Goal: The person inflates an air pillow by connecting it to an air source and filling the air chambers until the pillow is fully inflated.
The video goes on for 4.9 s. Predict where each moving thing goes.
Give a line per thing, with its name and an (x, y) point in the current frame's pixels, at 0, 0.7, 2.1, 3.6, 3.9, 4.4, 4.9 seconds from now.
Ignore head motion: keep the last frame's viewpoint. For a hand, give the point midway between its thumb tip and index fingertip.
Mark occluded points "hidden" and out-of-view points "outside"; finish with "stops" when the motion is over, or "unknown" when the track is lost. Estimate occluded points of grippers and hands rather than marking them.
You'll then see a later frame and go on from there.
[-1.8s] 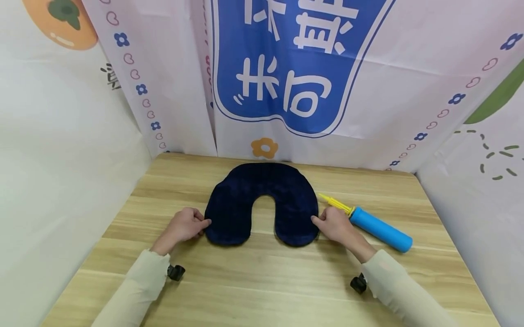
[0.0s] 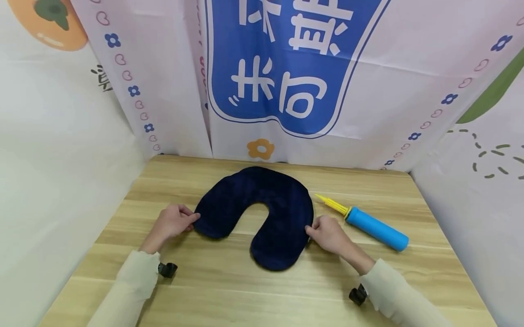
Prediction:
navy U-shaped inflatable neck pillow: (264, 188) (266, 193) (285, 219) (280, 227) stops
left hand: (190, 217) (192, 220) (212, 243) (204, 205) (208, 212) (252, 259) (259, 262)
right hand: (303, 233) (302, 224) (305, 225) (310, 232) (302, 244) (272, 274) (265, 275)

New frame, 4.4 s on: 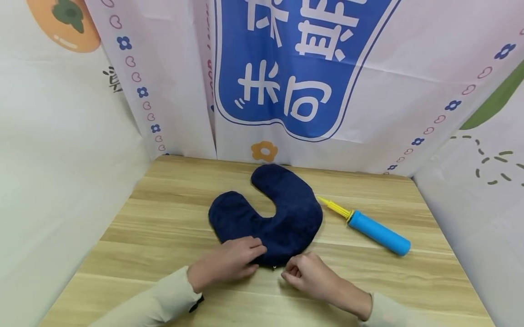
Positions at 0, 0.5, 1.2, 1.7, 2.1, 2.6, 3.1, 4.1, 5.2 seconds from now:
navy U-shaped inflatable neck pillow: (282, 229) (282, 229) (283, 218) (283, 219) (284, 219) (283, 218) (283, 219) (279, 222) (272, 223)
left hand: (255, 260) (262, 262) (266, 236) (268, 238) (269, 237) (264, 237) (263, 238) (269, 241) (258, 241)
right hand: (275, 274) (268, 275) (268, 245) (271, 243) (276, 246) (275, 245) (276, 247) (283, 246) (279, 242)

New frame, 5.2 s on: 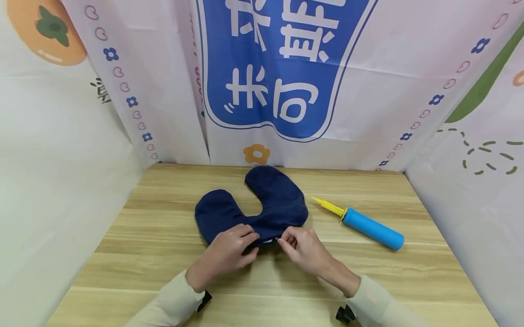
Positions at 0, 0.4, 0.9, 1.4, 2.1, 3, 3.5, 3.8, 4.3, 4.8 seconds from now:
navy U-shaped inflatable neck pillow: (265, 224) (263, 224) (259, 226) (253, 225) (253, 225) (255, 227) (254, 228) (253, 231) (248, 238) (248, 239)
left hand: (252, 244) (261, 245) (254, 245) (252, 242) (257, 241) (256, 243) (254, 246) (254, 255) (236, 263) (224, 265)
right hand: (273, 243) (269, 249) (269, 248) (274, 242) (285, 239) (290, 236) (291, 230) (291, 232) (281, 240) (276, 244)

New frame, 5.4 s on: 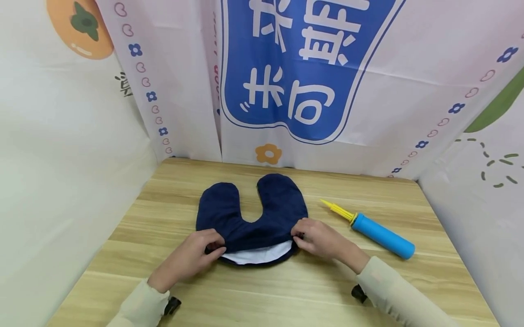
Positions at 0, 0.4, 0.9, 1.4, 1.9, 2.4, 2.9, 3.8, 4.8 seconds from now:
navy U-shaped inflatable neck pillow: (255, 236) (255, 235) (256, 236) (256, 236) (259, 235) (261, 235) (263, 236) (262, 237) (265, 225)
blue hand pump with yellow nozzle: (373, 232) (373, 232) (373, 232) (373, 232) (373, 232) (373, 232) (375, 231) (371, 230) (358, 210)
left hand: (219, 248) (217, 241) (216, 239) (218, 237) (248, 247) (254, 248) (255, 249) (253, 251) (258, 224)
right hand: (285, 238) (283, 224) (283, 223) (284, 222) (283, 225) (295, 226) (354, 226) (369, 235) (361, 219)

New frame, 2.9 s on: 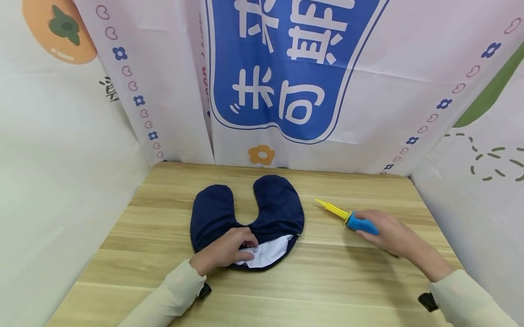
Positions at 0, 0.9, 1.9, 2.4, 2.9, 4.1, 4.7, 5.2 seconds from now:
navy U-shaped inflatable neck pillow: (257, 238) (256, 240) (259, 227) stops
blue hand pump with yellow nozzle: (368, 229) (364, 228) (349, 211) (321, 218) (313, 220) (300, 230) (298, 234) (305, 233)
left hand: (249, 251) (248, 253) (251, 226) (255, 220) (259, 218) (261, 216) (257, 221) (254, 222)
right hand: (347, 225) (363, 233) (352, 219) (325, 225) (314, 228) (304, 238) (300, 240) (306, 240)

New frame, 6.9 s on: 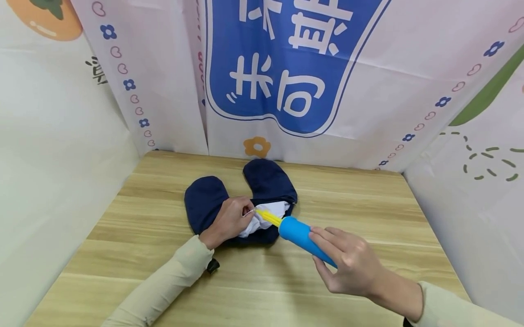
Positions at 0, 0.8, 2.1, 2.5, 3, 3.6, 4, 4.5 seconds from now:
navy U-shaped inflatable neck pillow: (250, 218) (246, 217) (223, 199) (220, 197) (219, 193) stops
blue hand pump with yellow nozzle: (300, 235) (300, 232) (273, 236) (269, 235) (295, 248) (266, 232) (287, 238) (282, 241)
left hand: (247, 212) (242, 210) (243, 199) (239, 197) (234, 192) (237, 200) (232, 192) (233, 197)
right hand: (305, 245) (303, 239) (275, 249) (271, 248) (303, 264) (269, 244) (291, 251) (286, 252)

